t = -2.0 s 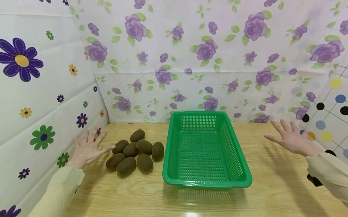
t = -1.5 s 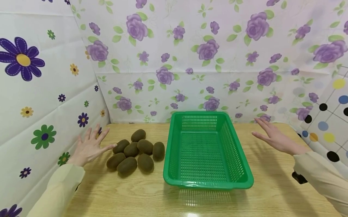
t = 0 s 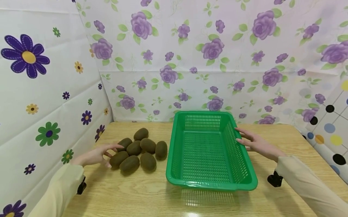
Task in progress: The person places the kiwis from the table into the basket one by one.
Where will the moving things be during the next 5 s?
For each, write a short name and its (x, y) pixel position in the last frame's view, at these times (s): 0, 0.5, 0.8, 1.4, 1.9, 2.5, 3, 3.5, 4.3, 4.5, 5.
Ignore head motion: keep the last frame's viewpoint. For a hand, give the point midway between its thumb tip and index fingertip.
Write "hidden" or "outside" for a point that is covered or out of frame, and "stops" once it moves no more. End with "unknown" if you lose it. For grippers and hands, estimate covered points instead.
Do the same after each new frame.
brown kiwi: (119, 159) (119, 159) (119, 159) (119, 160) (117, 161) (115, 154) (126, 145) (144, 134) (183, 137) (194, 141) (214, 152)
left hand: (115, 155) (117, 157) (118, 158) (119, 159) (117, 159) (114, 152) (126, 142) (143, 132) (181, 134) (192, 138) (211, 149)

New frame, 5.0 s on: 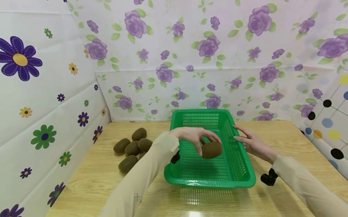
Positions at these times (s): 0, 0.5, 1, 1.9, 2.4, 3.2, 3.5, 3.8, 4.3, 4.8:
brown kiwi: (212, 150) (219, 163) (220, 171) (224, 176) stops
left hand: (209, 147) (216, 160) (218, 168) (223, 172) (216, 159) (170, 135) (152, 139) (135, 147) (126, 157) (127, 160)

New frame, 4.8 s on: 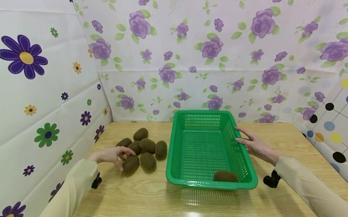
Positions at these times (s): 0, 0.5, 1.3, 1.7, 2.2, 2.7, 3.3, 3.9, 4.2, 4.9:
brown kiwi: (130, 165) (130, 167) (130, 156) (138, 145) (153, 134) (173, 129) (204, 140) (218, 155) (220, 160) (222, 165)
left hand: (129, 160) (130, 163) (130, 153) (139, 141) (153, 131) (172, 128) (202, 137) (216, 152) (218, 157) (219, 161)

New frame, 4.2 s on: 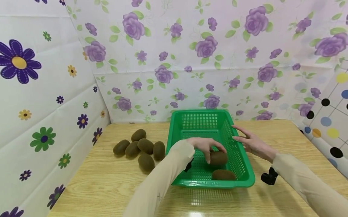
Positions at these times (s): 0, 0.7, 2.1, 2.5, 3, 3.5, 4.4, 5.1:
left hand: (215, 156) (217, 160) (198, 138) (177, 131) (149, 131) (130, 138) (120, 146) (122, 147)

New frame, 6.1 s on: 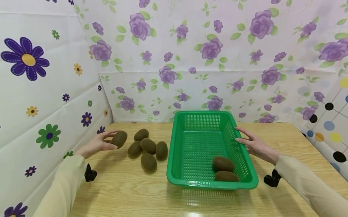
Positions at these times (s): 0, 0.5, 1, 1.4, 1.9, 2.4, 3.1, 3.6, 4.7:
brown kiwi: (119, 140) (135, 129) (154, 125) (172, 124) (195, 130) (208, 138) (210, 146) (214, 149) (219, 153)
left hand: (118, 137) (133, 127) (151, 123) (169, 122) (192, 128) (205, 136) (208, 144) (212, 147) (214, 141)

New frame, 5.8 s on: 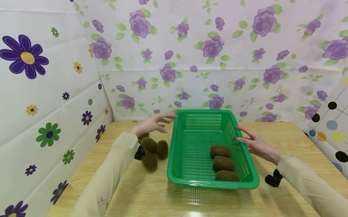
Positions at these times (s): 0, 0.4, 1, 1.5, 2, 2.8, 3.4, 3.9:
brown kiwi: (149, 145) (149, 145) (149, 145) (149, 145) (149, 145) (146, 145) (140, 140) (148, 137)
left hand: (171, 123) (155, 129) (143, 137) (144, 140) (147, 140) (144, 140) (137, 136) (144, 131)

